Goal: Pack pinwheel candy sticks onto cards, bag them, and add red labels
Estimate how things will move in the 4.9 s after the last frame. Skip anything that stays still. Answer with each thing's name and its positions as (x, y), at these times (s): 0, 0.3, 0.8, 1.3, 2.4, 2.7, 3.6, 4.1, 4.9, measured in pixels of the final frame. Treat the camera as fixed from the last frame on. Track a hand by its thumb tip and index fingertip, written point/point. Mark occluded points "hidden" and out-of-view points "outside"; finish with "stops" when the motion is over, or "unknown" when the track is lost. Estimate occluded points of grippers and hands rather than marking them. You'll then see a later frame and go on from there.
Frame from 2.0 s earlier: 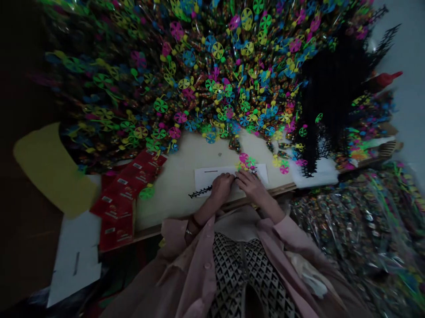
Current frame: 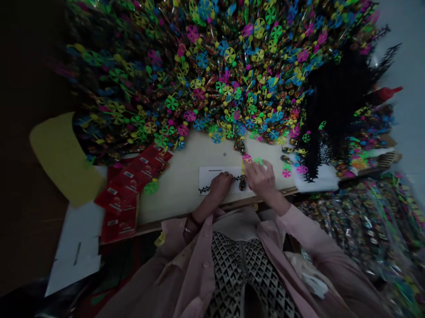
pinwheel candy stick: (240, 144) (240, 144) (240, 144) (240, 144) (240, 144) (241, 140) (233, 178) (233, 178) hidden
pink pinwheel candy stick: hidden hidden hidden hidden hidden hidden hidden (249, 148) (228, 176)
left hand: (232, 180)/(232, 181) (231, 180)/(230, 181) (230, 184)/(232, 184) (229, 185)/(227, 183) (230, 177)/(230, 179) (227, 179)/(226, 180) (226, 179)/(225, 181) (222, 184)/(222, 182) (222, 181)/(224, 182)
right hand: (245, 170)/(240, 162) (241, 160)/(240, 155) (241, 165)/(236, 160) (242, 155)/(242, 152) (237, 153)/(242, 144) (240, 143)/(242, 137) (230, 137)/(236, 130) (250, 148)/(244, 142) (228, 186)/(229, 174)

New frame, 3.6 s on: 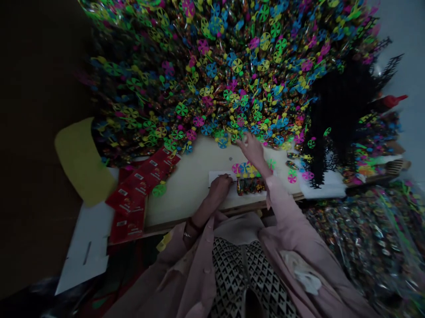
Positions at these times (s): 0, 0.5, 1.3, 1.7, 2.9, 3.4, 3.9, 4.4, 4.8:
pink pinwheel candy stick: hidden (256, 153) (235, 180) (235, 182) (235, 182) hidden hidden hidden hidden
green pinwheel candy stick: hidden hidden hidden hidden (248, 164) (231, 182) (230, 184) (232, 182) (234, 185)
left hand: (232, 182)/(231, 184) (228, 187)/(228, 185) (229, 184)/(230, 186) (230, 184)/(231, 185) (227, 184)/(229, 185) (224, 185)/(228, 187) (221, 186)/(222, 187) stops
right hand: (238, 142)/(243, 134) (256, 153)/(250, 147) (235, 190)/(235, 177) (235, 153)/(238, 154) (247, 167)/(247, 158) (232, 192)/(228, 181) (225, 188)/(232, 180) (234, 196)/(237, 196) (240, 156)/(244, 157)

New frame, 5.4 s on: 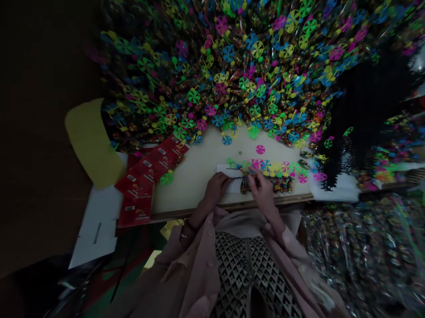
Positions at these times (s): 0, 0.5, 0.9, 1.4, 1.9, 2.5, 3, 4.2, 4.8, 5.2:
black plastic holder strip: (252, 177) (253, 177) (252, 178) (251, 179) (254, 177) (259, 178) (360, 202) (248, 179) (241, 183) (240, 183)
green pinwheel candy stick: (243, 170) (236, 176) (237, 180) (237, 180) hidden hidden hidden hidden hidden hidden
blue pinwheel candy stick: (230, 133) (230, 133) (231, 139) (227, 164) (229, 177) (230, 177) hidden hidden hidden hidden
blue pinwheel candy stick: hidden hidden hidden hidden hidden hidden hidden (274, 138) (275, 148) (280, 177)
left hand: (231, 180)/(231, 180) (232, 180)/(232, 181) (232, 180)/(232, 180) (230, 180)/(231, 180) (227, 178)/(230, 181) (226, 179)/(230, 179) (247, 188)/(248, 188) (237, 182)/(238, 183) (259, 185)/(256, 176) (264, 181)/(263, 181)
right hand: (250, 177)/(248, 168) (237, 188)/(235, 178) (229, 141)/(229, 138) (233, 161)/(226, 160) (237, 188)/(225, 179) (295, 182)/(292, 181) outside/(414, 200) (272, 141)/(277, 132) (282, 146)/(275, 142) (281, 177)/(280, 167)

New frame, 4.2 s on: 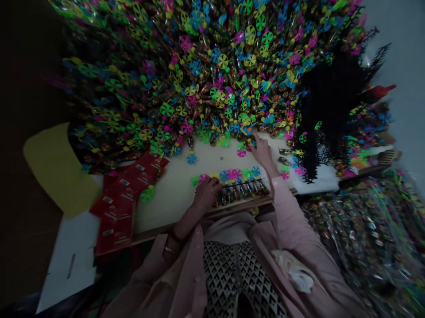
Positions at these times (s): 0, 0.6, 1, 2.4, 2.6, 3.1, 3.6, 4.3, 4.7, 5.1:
black plastic holder strip: (231, 185) (223, 190) stops
blue pinwheel candy stick: (251, 141) (253, 151) (260, 178) hidden hidden hidden hidden hidden hidden hidden
green pinwheel candy stick: hidden hidden hidden hidden hidden (257, 157) (264, 153) (253, 180) (250, 186) (243, 185)
left hand: (220, 189)/(222, 189) (241, 189)/(238, 181) (246, 184)/(246, 184) (241, 184)/(243, 185) (241, 183)/(244, 184) (241, 184)/(241, 185) (236, 185)/(237, 185) stops
right hand: (250, 145)/(254, 135) (258, 148)/(253, 145) (260, 178)/(259, 169) (246, 170)/(247, 168) (236, 170)/(241, 170) (254, 154)/(255, 154) (259, 159)/(263, 149) (249, 182)/(254, 177) (248, 190)/(250, 181) (241, 193)/(244, 182)

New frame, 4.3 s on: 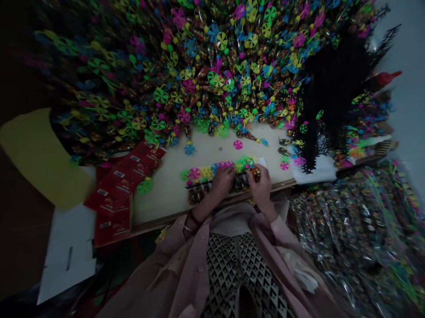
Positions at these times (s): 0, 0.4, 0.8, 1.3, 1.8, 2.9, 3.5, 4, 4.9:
green pinwheel candy stick: (253, 170) (250, 176) (242, 175) hidden hidden hidden hidden hidden hidden
blue pinwheel candy stick: (253, 138) (253, 138) (253, 138) (252, 133) (235, 175) hidden hidden hidden hidden
blue pinwheel candy stick: hidden hidden hidden hidden hidden (219, 137) (207, 161) (215, 182) (216, 182)
green pinwheel candy stick: hidden hidden hidden hidden hidden (239, 132) (268, 156) (249, 178) (230, 180)
left hand: (236, 175)/(236, 175) (236, 175)/(236, 176) (236, 175)/(236, 176) (231, 157)/(228, 159) (229, 177)/(230, 179) (216, 147)/(226, 142) (208, 165)/(208, 154) (219, 193)/(217, 179) (226, 197)/(222, 178)
right hand: (249, 172)/(254, 167) (248, 180)/(250, 171) (241, 183)/(243, 172) (250, 135)/(248, 125) (235, 188)/(233, 180) (244, 135)/(233, 135) (269, 154)/(264, 148) (247, 184)/(249, 171) (225, 187)/(228, 174)

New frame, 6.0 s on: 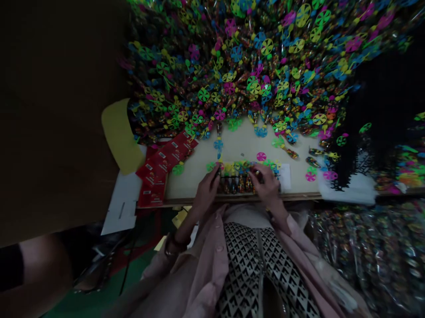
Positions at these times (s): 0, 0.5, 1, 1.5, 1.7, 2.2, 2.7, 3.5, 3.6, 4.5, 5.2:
blue pinwheel candy stick: (218, 166) (220, 175) (224, 175) hidden hidden hidden hidden hidden hidden hidden hidden
pinwheel candy stick: (252, 170) (233, 177) (233, 176) hidden hidden hidden hidden hidden hidden hidden hidden
blue pinwheel candy stick: (219, 133) (219, 133) (219, 133) (218, 132) (224, 130) (210, 169) (210, 176) (206, 177) (205, 177) hidden hidden
left hand: (219, 177)/(219, 164) (224, 186)/(224, 173) (225, 186)/(224, 176) (214, 137)/(222, 136) (220, 130)/(223, 133) (208, 174)/(210, 166) (215, 187)/(211, 172) (210, 187)/(203, 173) (210, 188)/(201, 174) (213, 191)/(210, 179) (207, 189)/(204, 180)
right hand: (253, 173)/(252, 164) (235, 193)/(230, 182) (230, 186)/(225, 173) (224, 188)/(221, 177) (259, 148)/(251, 143) (262, 131)/(264, 129) (238, 179)/(236, 168) (223, 193)/(217, 182) (220, 193)/(215, 182) (219, 189)/(214, 183) (217, 192)/(213, 186)

